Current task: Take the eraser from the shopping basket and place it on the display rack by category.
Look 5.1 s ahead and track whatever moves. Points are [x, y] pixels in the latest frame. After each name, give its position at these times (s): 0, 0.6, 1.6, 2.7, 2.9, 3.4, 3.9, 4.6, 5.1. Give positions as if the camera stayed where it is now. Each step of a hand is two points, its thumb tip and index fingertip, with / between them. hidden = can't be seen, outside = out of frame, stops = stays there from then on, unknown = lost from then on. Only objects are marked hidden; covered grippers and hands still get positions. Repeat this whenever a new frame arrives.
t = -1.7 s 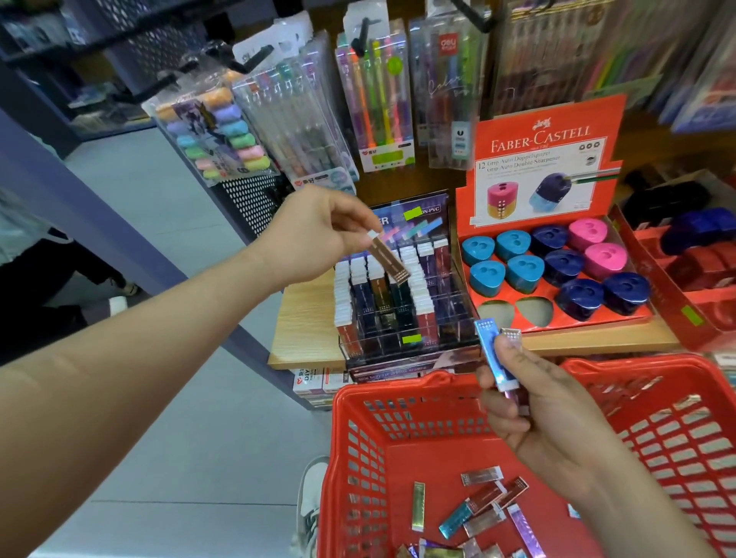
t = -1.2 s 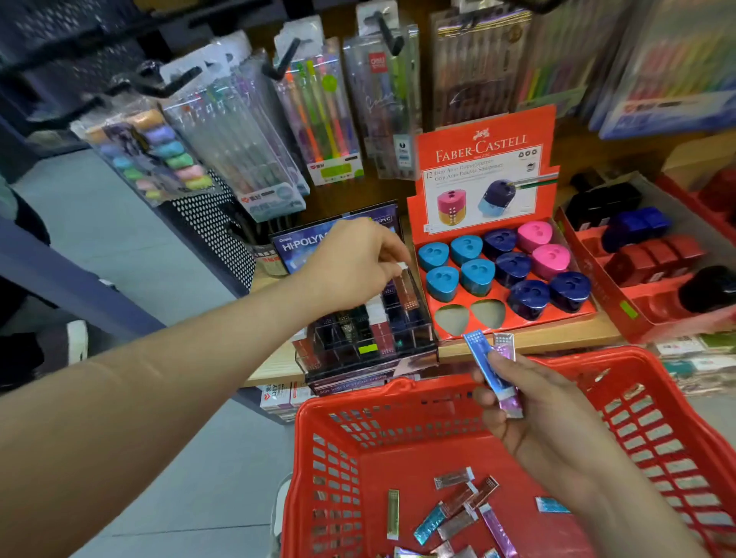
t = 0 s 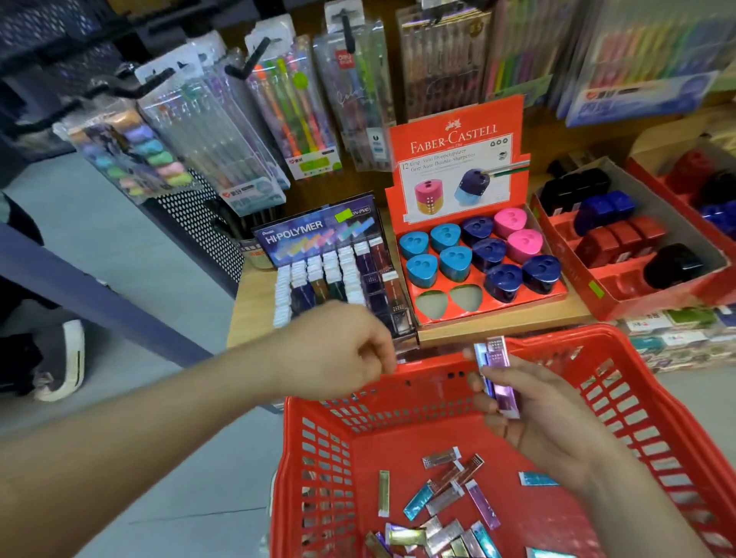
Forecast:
pink eraser: [503, 377] [448, 386] [426, 315] [383, 248] [383, 254] hidden hidden hidden hidden
blue eraser: [485, 370] [426, 398] [456, 313] [467, 323] [462, 325] [457, 315] [429, 318] [307, 273] [298, 286]
gold eraser: hidden hidden [475, 327] [494, 342] [500, 342] [503, 334] [489, 302] [440, 330] [434, 336]
left hand: [379, 361]/[396, 373] [449, 373]/[428, 364] [432, 348]/[425, 351] [388, 220]/[386, 216] [386, 238]/[381, 225] [412, 229]/[406, 238] [429, 295]/[424, 286] [292, 253]/[292, 247] [286, 264]/[291, 259]
right hand: [475, 376]/[455, 360] [419, 410]/[407, 396] [424, 322]/[442, 337] [460, 323]/[452, 327] [459, 324]/[453, 321] [458, 324]/[455, 314] [425, 299]/[433, 284] [416, 322]/[402, 324] [410, 349]/[401, 345]

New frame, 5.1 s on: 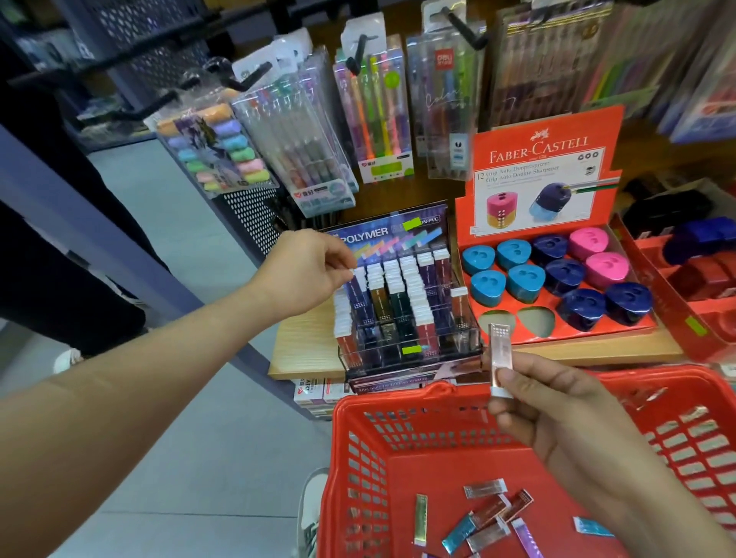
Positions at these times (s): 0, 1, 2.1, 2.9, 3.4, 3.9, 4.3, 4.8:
blue eraser: [358, 295] [365, 308] stops
gold eraser: [500, 360] [484, 357] [374, 290] [378, 297] stops
bunch of colorful erasers: [488, 523] [488, 523] [488, 523] [488, 523] [488, 523] outside [486, 550] [481, 515]
left hand: [350, 271]/[355, 266] [360, 287]/[365, 285] [364, 274]/[368, 267] [413, 294]/[416, 297] outside outside [463, 543]/[462, 502] [481, 511]/[468, 508]
right hand: [491, 376]/[480, 371] [490, 352]/[484, 329] [479, 351]/[476, 322] [558, 406]/[543, 398] outside outside/[525, 549] outside [520, 552]/[525, 556]

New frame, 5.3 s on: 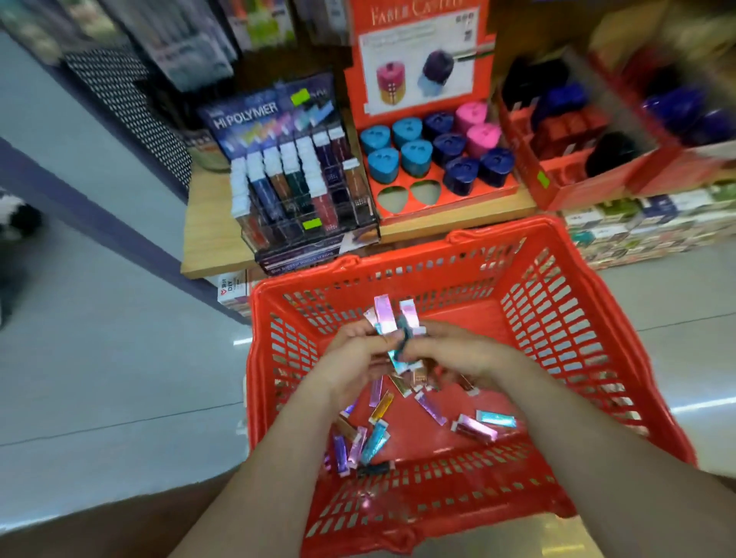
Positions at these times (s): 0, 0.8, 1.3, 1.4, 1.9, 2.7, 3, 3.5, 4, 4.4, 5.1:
teal eraser: hidden hidden [311, 205] [310, 203] [301, 222] [285, 171] [296, 181] [297, 182] hidden hidden [298, 185]
pink eraser: hidden [367, 287] [375, 234] [365, 244] [343, 258] [348, 253] [348, 248] [340, 241] [319, 222] [302, 226] [305, 141]
pink eraser: hidden [410, 242] [424, 202] [404, 203] [352, 201] [374, 220] [377, 217] [371, 207] [384, 185] [373, 187] [383, 205]
teal eraser: hidden [416, 282] [424, 243] [410, 246] [362, 221] [380, 248] [384, 247] [382, 237] [388, 215] [373, 227] [393, 250]
bunch of colorful erasers: [394, 334] [393, 375] stops
left hand: [405, 339]/[412, 335] [378, 304]/[384, 283] [280, 195]/[285, 173] [277, 189]/[282, 169] [282, 195]/[281, 188] [274, 142]/[274, 141] [288, 152]/[290, 151] [288, 153]/[288, 152] [306, 225]/[305, 214] [311, 210]/[325, 190] [293, 129]/[287, 119]
right hand: [397, 358]/[392, 348] [367, 260]/[365, 275] [379, 217]/[366, 220] [366, 226]/[348, 219] [309, 218]/[312, 224] [338, 250]/[325, 230] [343, 239]/[329, 222] [329, 252]/[327, 219] [324, 229]/[337, 201] [327, 224]/[329, 200] [376, 208]/[347, 219]

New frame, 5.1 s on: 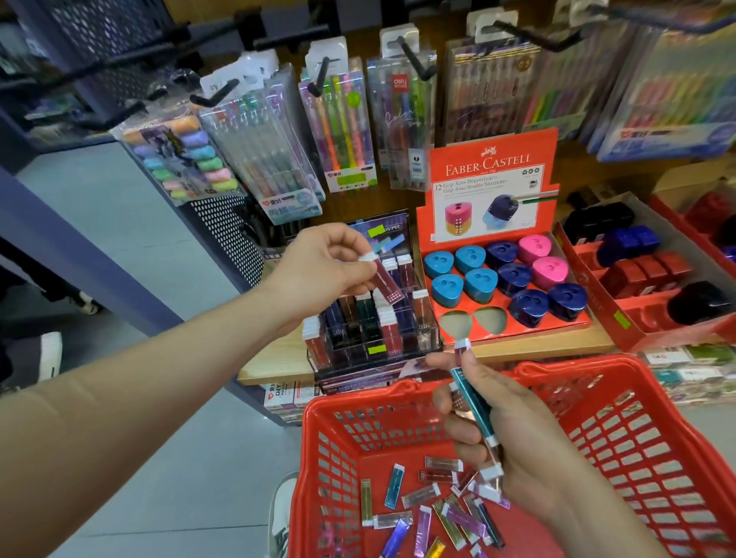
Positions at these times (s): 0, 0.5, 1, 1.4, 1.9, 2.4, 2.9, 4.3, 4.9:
pink eraser: [384, 278] [390, 254] [402, 259] [409, 274] hidden hidden hidden hidden hidden
pink eraser: [462, 353] [459, 362] [473, 347] [481, 335] [475, 323] [405, 250] [408, 271] stops
teal eraser: [474, 405] [480, 419] [493, 409] [498, 400] [499, 387] [520, 363] [515, 343] [335, 267] [367, 307]
copper eraser: hidden hidden hidden hidden hidden hidden hidden [494, 415] [494, 455]
left hand: [374, 268]/[369, 259] [381, 243]/[374, 239] [397, 247]/[392, 243] [407, 254]/[402, 250] [488, 296]/[487, 297] [399, 234]/[401, 229] [411, 247]/[410, 242] [325, 254]/[331, 246] [362, 296]/[364, 284]
right hand: [456, 356]/[422, 362] [457, 369]/[438, 357] [470, 356]/[448, 353] [476, 350]/[463, 360] [476, 323]/[459, 316] [501, 351]/[481, 314] [509, 326]/[485, 337] [495, 384]/[468, 324] [463, 363]/[438, 371]

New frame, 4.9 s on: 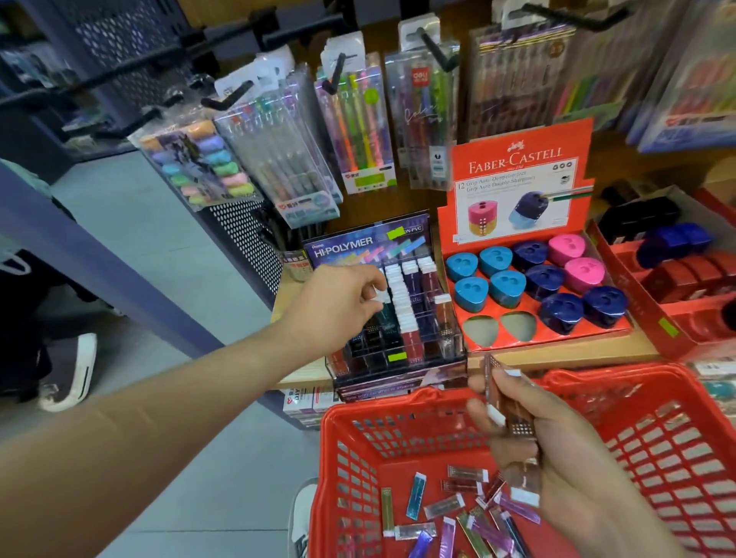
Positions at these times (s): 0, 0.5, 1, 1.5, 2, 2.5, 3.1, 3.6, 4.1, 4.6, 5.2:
brown eraser: [492, 390] [482, 355] [467, 329] [384, 295] [384, 280] [442, 306] [450, 325] hidden hidden hidden hidden
brown eraser: [519, 408] [527, 394] [519, 394] [510, 381] [499, 395] [503, 395] [521, 387] [440, 310] [438, 310] [449, 322] hidden
brown eraser: hidden hidden hidden hidden [526, 410] [540, 410] [554, 394] [542, 398] [525, 384] [503, 355] [469, 301]
copper eraser: [527, 477] [528, 467] [524, 471] [539, 471] [532, 475] [542, 471] [554, 467] [541, 445] [551, 478] [555, 473] [546, 442]
left hand: [382, 301]/[383, 289] [415, 297]/[412, 317] [441, 306]/[449, 317] [373, 282]/[385, 273] [372, 266]/[379, 258] [437, 285]/[441, 276] [459, 295]/[455, 293] [425, 292]/[434, 287] [432, 288]/[433, 282] [456, 302]/[457, 291] [449, 281]/[458, 286]
right hand: [490, 376]/[463, 382] [496, 364]/[489, 370] [486, 360]/[469, 356] [506, 363]/[482, 367] [488, 373]/[482, 388] [495, 386]/[495, 393] [502, 369]/[496, 374] [528, 373]/[494, 347] [519, 368]/[490, 379] [513, 366]/[514, 390] [530, 404]/[529, 368]

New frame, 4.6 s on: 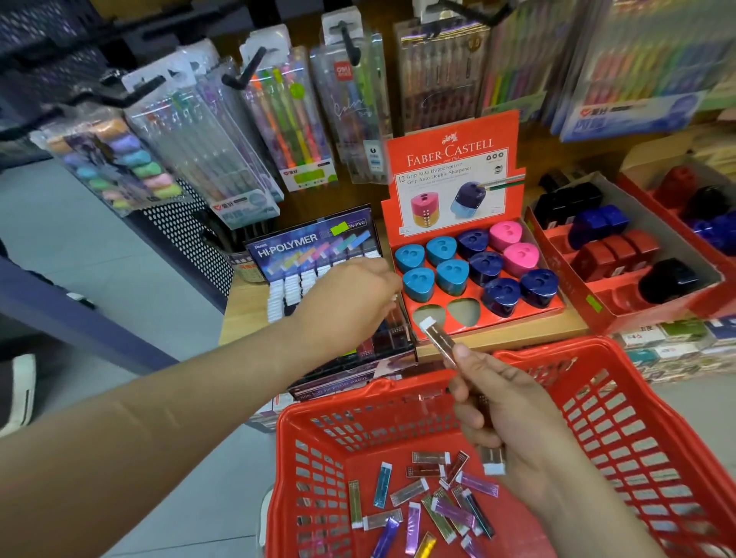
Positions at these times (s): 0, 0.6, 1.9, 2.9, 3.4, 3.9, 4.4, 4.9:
brown eraser: [440, 342] [408, 291] [396, 321] hidden hidden hidden hidden hidden
copper eraser: [491, 449] [486, 420] [441, 345] [387, 306] [397, 325] [395, 315] stops
bunch of colorful erasers: [425, 500] [425, 500] [425, 500] [425, 500] [425, 500] [425, 500] [425, 500] [430, 525]
left hand: [399, 294]/[401, 283] [388, 273]/[397, 278] [405, 302]/[398, 293] [383, 285]/[377, 282] [407, 302]/[396, 298] [415, 406]/[422, 407] outside/[399, 516] outside/[394, 515]
right hand: [449, 351]/[451, 374] [469, 386]/[468, 351] [461, 369]/[458, 353] [455, 372]/[440, 350] [464, 394]/[447, 380] [556, 462]/[542, 448] [539, 550]/[537, 468] [448, 525]/[439, 463]

